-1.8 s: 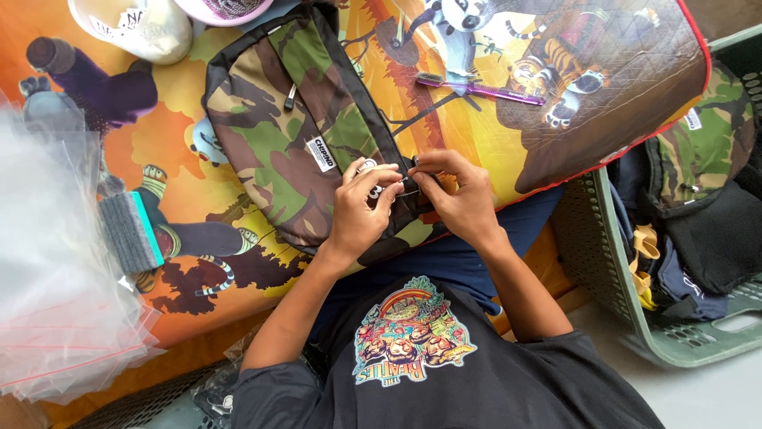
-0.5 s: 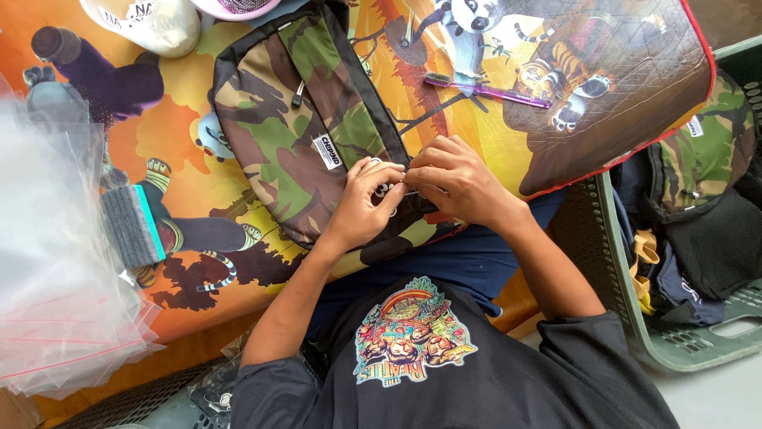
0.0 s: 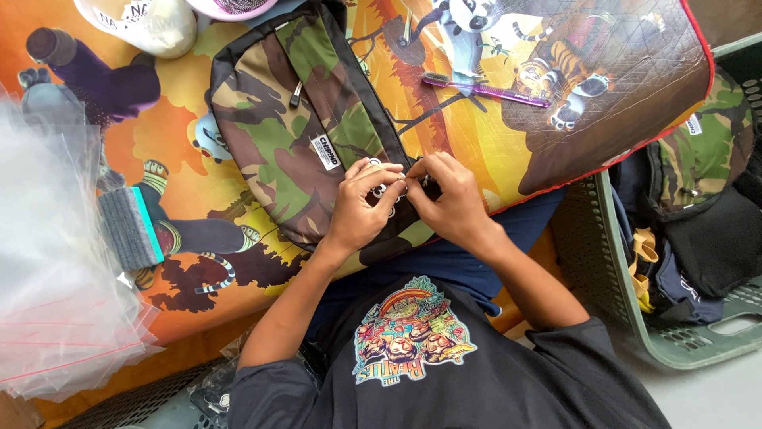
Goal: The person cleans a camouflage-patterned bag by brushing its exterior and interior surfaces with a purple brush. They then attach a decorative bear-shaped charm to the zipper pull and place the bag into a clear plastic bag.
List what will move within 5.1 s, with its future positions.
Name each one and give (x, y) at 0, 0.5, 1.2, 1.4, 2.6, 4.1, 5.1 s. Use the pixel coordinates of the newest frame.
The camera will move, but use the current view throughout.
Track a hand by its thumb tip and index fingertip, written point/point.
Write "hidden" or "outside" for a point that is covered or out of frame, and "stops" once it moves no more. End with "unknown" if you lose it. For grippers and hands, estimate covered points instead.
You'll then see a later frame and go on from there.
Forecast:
bear-shaped charm tag: (382, 185) (379, 186) (391, 198) stops
left hand: (404, 183)/(404, 185) (401, 186)/(403, 177) (404, 188)/(406, 166) (399, 183)/(409, 178) (406, 186)/(408, 183) (395, 180)/(395, 183) (400, 181)/(397, 187)

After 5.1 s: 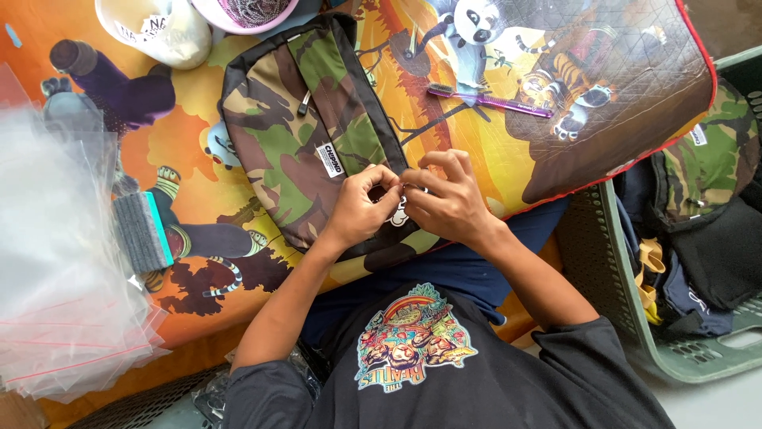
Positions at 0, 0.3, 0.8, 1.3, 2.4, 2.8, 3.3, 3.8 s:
camouflage bag: (318, 138) (320, 138) (320, 138) (319, 137) (319, 138) (318, 137) (316, 144) (288, 169)
bear-shaped charm tag: (392, 207) (390, 207) (392, 206) (392, 205) (392, 204) (390, 203) (364, 206) (458, 20)
left hand: (405, 187)/(402, 194) (403, 186)/(400, 190) (398, 184)/(396, 192) (401, 184)/(399, 194) (405, 183)/(403, 188) (407, 197)/(402, 191) (360, 216)/(364, 195) (338, 298)/(329, 260)
right hand: (407, 189)/(409, 197) (412, 185)/(415, 191) (409, 187)/(409, 186) (412, 183)/(411, 188) (418, 179)/(416, 183) (419, 186)/(419, 186) (396, 190)/(393, 179) (379, 130)/(380, 125)

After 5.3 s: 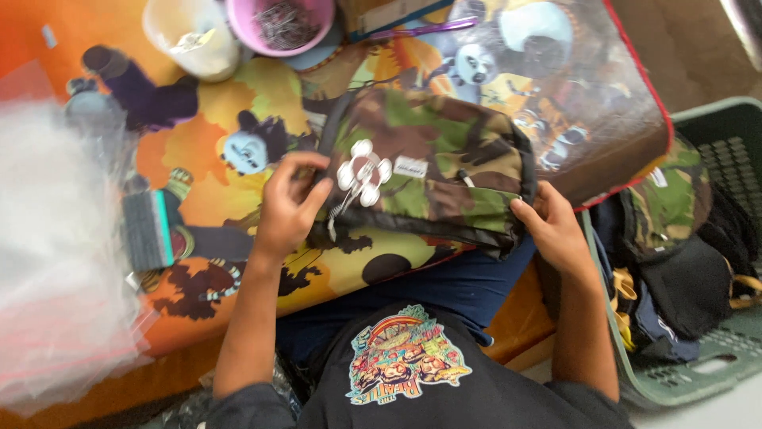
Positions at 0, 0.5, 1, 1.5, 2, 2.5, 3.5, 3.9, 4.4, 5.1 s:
camouflage bag: (426, 169) (496, 115) (507, 96) stops
purple toothbrush: (423, 29) (423, 29) (423, 29) (423, 29) hidden hidden hidden (365, 104) (334, 182) (359, 237)
clear plastic bag: hidden hidden hidden outside (108, 259) (337, 171) (343, 158) (337, 161) (338, 165) (339, 159)
left hand: (329, 181)/(326, 164) (402, 115)/(372, 60) (182, 339)/(175, 318) (25, 386)/outside (130, 351)/(84, 331) (346, 239)/(333, 196) (334, 210)/(319, 169) (305, 203)/(299, 165) (265, 207)/(280, 178) (267, 209)/(281, 175)
right hand: (509, 201)/(510, 192) (504, 211)/(502, 213) (261, 323)/(265, 310) (100, 319)/(74, 304) (177, 258)/(180, 254) (391, 222)/(382, 185) (400, 49)/(396, 41) (351, 102)/(330, 112) (327, 189)/(316, 186) (349, 247)/(334, 245)

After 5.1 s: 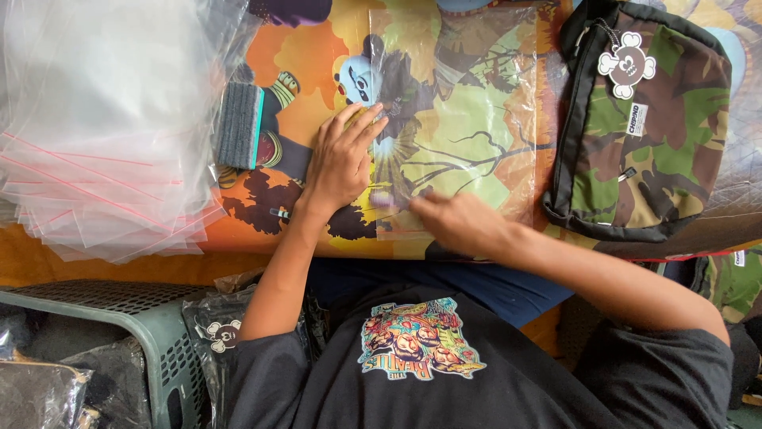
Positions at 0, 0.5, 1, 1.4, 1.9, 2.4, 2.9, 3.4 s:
purple toothbrush: (417, 207) (420, 175) (419, 38) (422, 75) (438, 92) (449, 66) (443, 62) (456, 105)
left hand: (358, 150)/(387, 121) (385, 190)/(392, 115) (391, 193)/(390, 120) (387, 194)/(386, 125) (386, 183)/(383, 142) stops
right hand: (429, 219)/(413, 210) (434, 175)/(423, 174) (426, 43)/(425, 53) (438, 92)/(437, 88) (457, 113)/(442, 100) (459, 85)/(452, 84) (458, 75)/(446, 86) (479, 117)/(467, 100)

